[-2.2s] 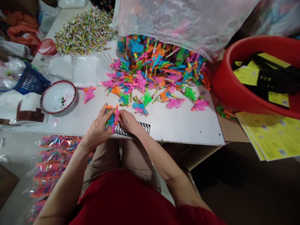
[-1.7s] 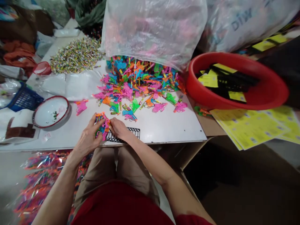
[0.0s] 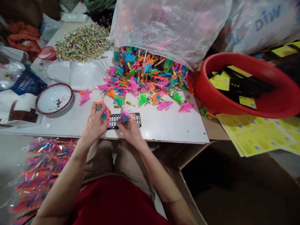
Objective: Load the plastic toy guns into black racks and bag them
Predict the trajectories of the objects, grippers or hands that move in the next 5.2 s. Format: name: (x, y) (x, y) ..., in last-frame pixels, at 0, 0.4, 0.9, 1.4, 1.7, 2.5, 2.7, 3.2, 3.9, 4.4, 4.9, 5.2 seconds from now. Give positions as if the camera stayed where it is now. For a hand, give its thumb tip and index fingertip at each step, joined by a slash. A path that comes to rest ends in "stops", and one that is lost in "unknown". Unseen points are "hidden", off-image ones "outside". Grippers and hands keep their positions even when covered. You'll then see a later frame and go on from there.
blue and pink toy gun: (126, 116) (117, 125) (110, 123) (112, 120) stops
green toy gun: (143, 99) (143, 99) (143, 99) (143, 99) (143, 99) (145, 98) (147, 91) (131, 103) (124, 106) (115, 110) (116, 116) (115, 111)
left hand: (106, 119)/(107, 106) (106, 119)/(107, 106) (108, 114)/(107, 106) (109, 118)/(106, 106) (109, 116)/(106, 106) (110, 114)/(107, 105) (110, 127)/(107, 108) (108, 124)/(110, 112) (114, 116)/(114, 105) (112, 105)/(108, 91) (116, 113)/(113, 98) (116, 112)/(115, 99)
right hand: (123, 123)/(122, 121) (115, 129)/(113, 126) (114, 128)/(112, 128) (113, 127)/(112, 116) (110, 129)/(108, 116) (154, 97)/(150, 97) (151, 97)/(150, 95) (131, 112)/(131, 111) (124, 115)/(124, 114) (112, 115)/(113, 114) stops

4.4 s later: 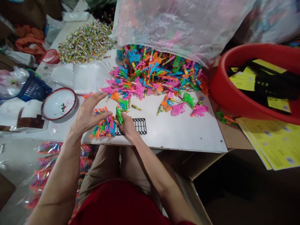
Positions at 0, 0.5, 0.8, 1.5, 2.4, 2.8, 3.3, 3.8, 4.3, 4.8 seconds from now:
green toy gun: (119, 116) (119, 122) (119, 116) (114, 116) (126, 121) (119, 120) (116, 121) stops
pink toy gun: (139, 89) (139, 89) (139, 89) (139, 89) (139, 89) (139, 89) (139, 89) (138, 86) (128, 126) (114, 126)
left hand: (115, 115)/(110, 98) (120, 122)/(116, 104) (119, 121)/(118, 105) (117, 116)/(118, 105) (121, 114)/(120, 104) (121, 121)/(122, 108) (118, 119)/(120, 111) (115, 116)/(117, 108) (112, 114)/(116, 107) (112, 114)/(116, 107)
right hand: (116, 121)/(117, 120) (119, 124)/(118, 123) (118, 122)/(117, 121) (117, 122)/(117, 121) (120, 123)/(120, 122) (118, 123)/(119, 122) (120, 122)/(119, 121) (147, 84)/(144, 85) (120, 133)/(120, 131) (121, 133)/(118, 134)

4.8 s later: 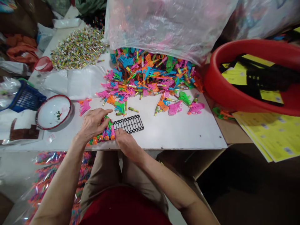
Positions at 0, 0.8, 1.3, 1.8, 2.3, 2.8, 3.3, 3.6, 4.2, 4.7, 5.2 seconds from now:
black plastic rack: (117, 128) (119, 128) (119, 128) (119, 129) (116, 129) (124, 133) stops
pink toy gun: (112, 130) (109, 132) (104, 135) (109, 136) (115, 137) (121, 138) (121, 138) (121, 138) (121, 138) hidden hidden
orange and blue toy gun: (162, 105) (162, 105) (162, 105) (162, 105) (162, 105) (162, 105) (166, 105) (161, 106) (132, 125) (130, 128) (122, 128)
left hand: (109, 117)/(112, 111) (109, 118)/(113, 111) (109, 118)/(113, 110) (109, 118)/(113, 109) (110, 118)/(112, 109) (119, 124)/(121, 115) (111, 111)/(112, 102) (122, 121)/(123, 117) (124, 119)/(125, 114) (130, 127)/(127, 110) (127, 125)/(126, 115)
right hand: (120, 136)/(116, 137) (115, 137)/(109, 129) (101, 145)/(101, 136) (101, 143)/(98, 136) (96, 142)/(96, 138) (143, 113)/(146, 108) (164, 116)/(165, 113) (167, 118)/(167, 117) (127, 127)/(130, 126) (127, 128)/(125, 126) (134, 99)/(131, 99)

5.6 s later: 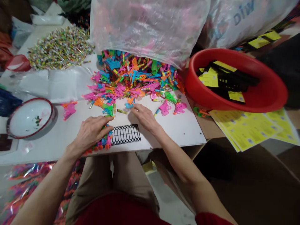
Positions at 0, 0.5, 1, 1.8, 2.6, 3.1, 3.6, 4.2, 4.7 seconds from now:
blue and orange toy gun: (129, 104) (136, 110) (116, 143) (111, 140) hidden hidden hidden hidden hidden
pink toy gun: (165, 108) (165, 108) (165, 108) (165, 108) hidden hidden hidden (112, 126) (112, 131)
left hand: (113, 127)/(113, 119) (111, 127)/(111, 118) (111, 125)/(111, 118) (110, 125)/(111, 118) (109, 123)/(111, 115) (107, 126)/(112, 118) (110, 123)/(111, 119) (116, 126)/(113, 110) (110, 123)/(111, 115)
right hand: (134, 112)/(130, 112) (140, 120)/(142, 118) (117, 145)/(113, 144) (113, 148)/(110, 135) unknown

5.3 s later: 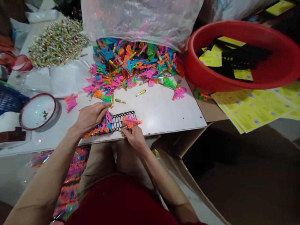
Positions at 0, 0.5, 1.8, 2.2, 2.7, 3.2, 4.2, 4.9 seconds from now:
orange and pink toy gun: (131, 122) (114, 127) (111, 126) (111, 125) (114, 127) (114, 127) (114, 127) hidden
pink toy gun: (150, 74) (150, 74) (150, 74) (150, 74) (150, 74) (154, 96) (129, 111) (115, 120)
left hand: (107, 108)/(110, 104) (106, 107)/(109, 100) (107, 109)/(110, 103) (107, 110)/(109, 103) (113, 112)/(116, 107) (117, 117)/(115, 102) (122, 109)/(121, 95) (117, 115)/(119, 105)
right hand: (121, 128)/(120, 126) (121, 132)/(115, 131) (115, 130)/(109, 120) (116, 127)/(112, 117) (157, 84)/(155, 80) (161, 104)/(160, 103) (120, 121)/(120, 118) (118, 118)/(115, 118)

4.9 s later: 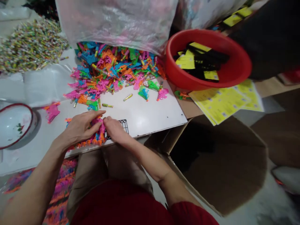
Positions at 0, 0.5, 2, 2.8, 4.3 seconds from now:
green and blue toy gun: (143, 94) (143, 92) (135, 113) stops
pink and orange toy gun: (139, 83) (139, 83) (147, 96) (116, 131) (99, 131)
left hand: (103, 122)/(106, 111) (99, 121)/(104, 112) (90, 119)/(97, 113) (95, 120)/(98, 112) (94, 118)/(97, 111)
right hand: (107, 124)/(104, 123) (144, 97)/(143, 93) (154, 95)/(151, 95) (108, 133)/(110, 131) (108, 136)/(104, 136)

